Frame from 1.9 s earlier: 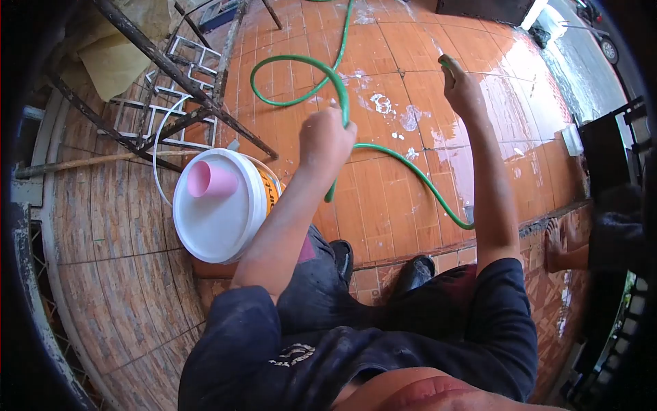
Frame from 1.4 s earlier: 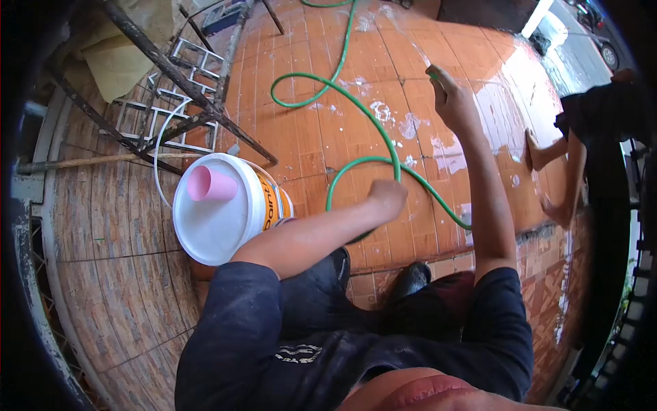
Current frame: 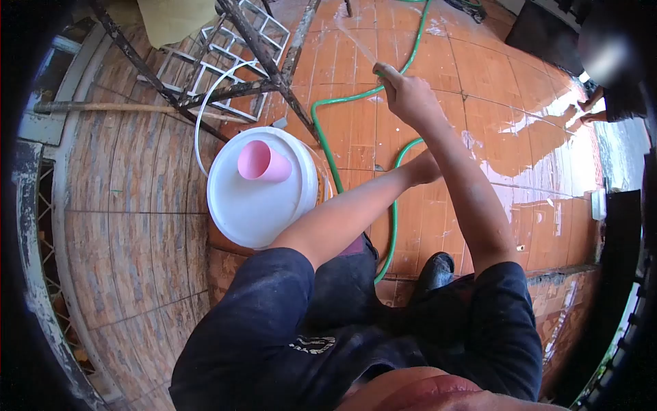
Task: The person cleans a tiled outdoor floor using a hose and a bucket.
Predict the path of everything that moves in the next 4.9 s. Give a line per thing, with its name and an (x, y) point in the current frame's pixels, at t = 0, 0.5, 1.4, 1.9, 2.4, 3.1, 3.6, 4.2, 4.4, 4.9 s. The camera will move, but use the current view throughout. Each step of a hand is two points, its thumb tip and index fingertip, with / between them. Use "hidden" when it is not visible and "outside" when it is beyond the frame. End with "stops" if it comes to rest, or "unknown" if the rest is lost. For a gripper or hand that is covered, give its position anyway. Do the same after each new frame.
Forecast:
green garden hose: (394, 221) (406, 230) (422, 223) (419, 226) (420, 226) (399, 215) (360, 135) (357, 128) stops
left hand: (468, 165)/(470, 157) (422, 213)/(413, 192) (428, 207)/(420, 187) (422, 206)/(413, 188) (421, 205)/(412, 188) (420, 192)/(414, 168) (420, 163)/(411, 148) (424, 158)/(419, 146) stops
right hand: (386, 80)/(381, 68) (386, 81)/(381, 70) (385, 40)/(377, 22) (359, 47)/(350, 30) (355, 49)/(346, 33) outside outside outside outside outside

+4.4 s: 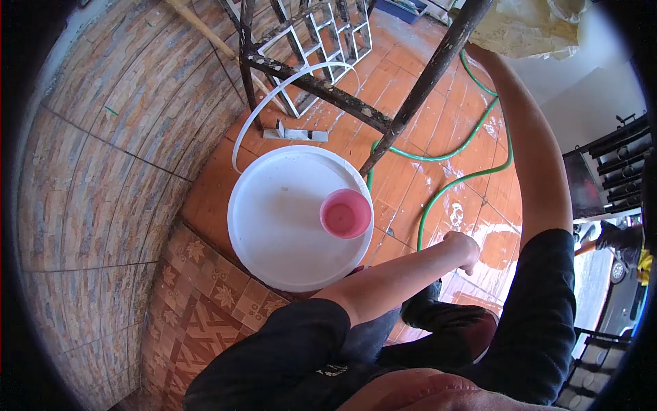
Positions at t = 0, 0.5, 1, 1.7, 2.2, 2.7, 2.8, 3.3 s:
green garden hose: (425, 214) (424, 215) (423, 216) (418, 219) (414, 227) (414, 230) (416, 229) (455, 199)
right hand: (461, 27)/(459, 15) (458, 25)/(455, 13) (438, 23)/(432, 12) (450, 58)/(449, 52) (456, 91)/(448, 79) (461, 108)/(456, 97) (462, 103)/(456, 92) (490, 80)/(483, 73)

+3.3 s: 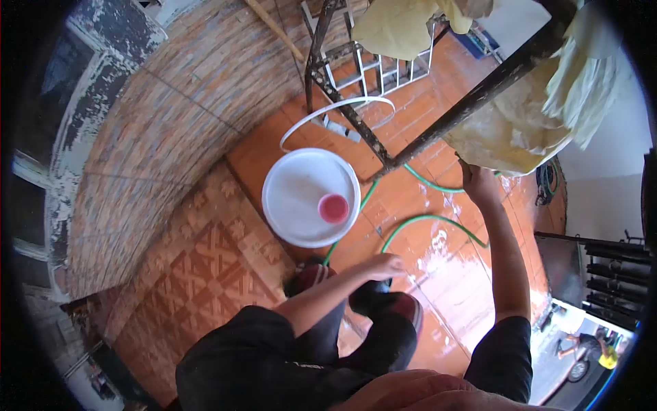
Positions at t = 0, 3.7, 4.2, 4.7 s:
green garden hose: (398, 228) hidden hidden (387, 204)

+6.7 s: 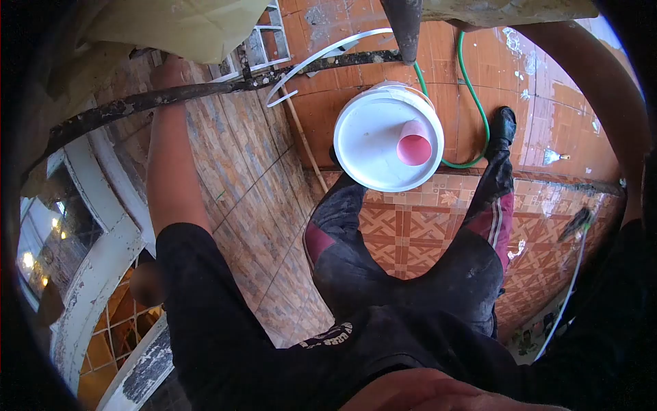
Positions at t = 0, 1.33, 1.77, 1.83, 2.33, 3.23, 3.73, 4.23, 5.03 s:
green garden hose: (486, 128) (480, 122) (474, 119) (475, 119) (491, 132) (588, 115) (598, 106) (607, 107) (614, 112)
left hand: (178, 63)/(177, 53) (188, 49)/(184, 41) (185, 47)/(181, 39) (185, 46)/(180, 38) (192, 116)/(190, 117) (521, 157)/(514, 153) (473, 183)/(468, 185) (488, 179)/(483, 182) (488, 180)/(484, 183)
right hand: outside outside outside outside outside (549, 27)/(527, 7) (565, 30)/(546, 16) (587, 37)/(566, 15) unknown

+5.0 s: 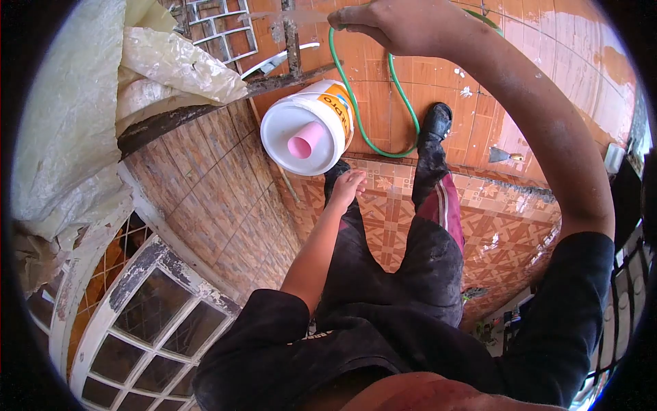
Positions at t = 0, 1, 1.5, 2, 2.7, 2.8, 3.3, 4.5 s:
green garden hose: (413, 115) (414, 121) (411, 123) (403, 123) (379, 130) (380, 129) (380, 131) (381, 122)
left hand: (363, 173)/(365, 174) (366, 173)/(368, 175) (367, 175)/(369, 177) (367, 176)/(368, 178) (389, 160)/(388, 156) (396, 165)/(394, 155) (394, 208)/(390, 189) (385, 199)/(378, 180)
right hand: (371, 26)/(351, 18) (407, 50)/(386, 34) (402, 61)/(373, 45) (383, 65)/(362, 53) (385, 97)/(370, 90) (378, 94)/(364, 86) (357, 86)/(347, 82) (343, 79)/(336, 72)

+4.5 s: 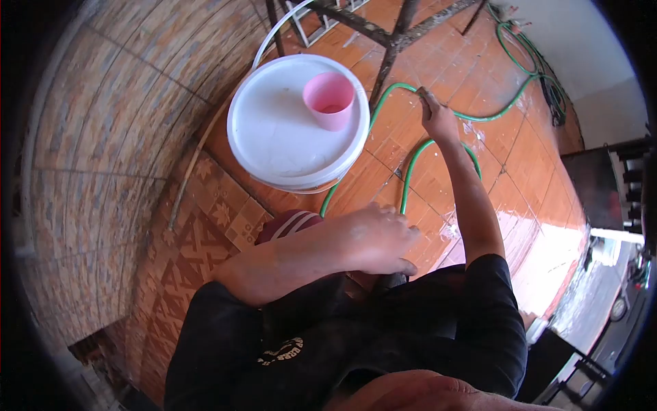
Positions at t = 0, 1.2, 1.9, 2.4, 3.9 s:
green garden hose: (407, 183) (414, 212) (407, 192) (403, 170) (421, 171)
long wooden stick: (205, 136) (205, 136) (205, 136) (205, 136) (235, 124)
left hand: (412, 271)/(402, 237) (405, 257)/(397, 218) (403, 274)/(398, 234) (379, 274)/(374, 235) (202, 156)/(195, 149)
right hand: (424, 101)/(422, 90) (441, 108)/(439, 98) (441, 129)/(437, 117) (445, 120)/(441, 110) (441, 140)/(439, 131)

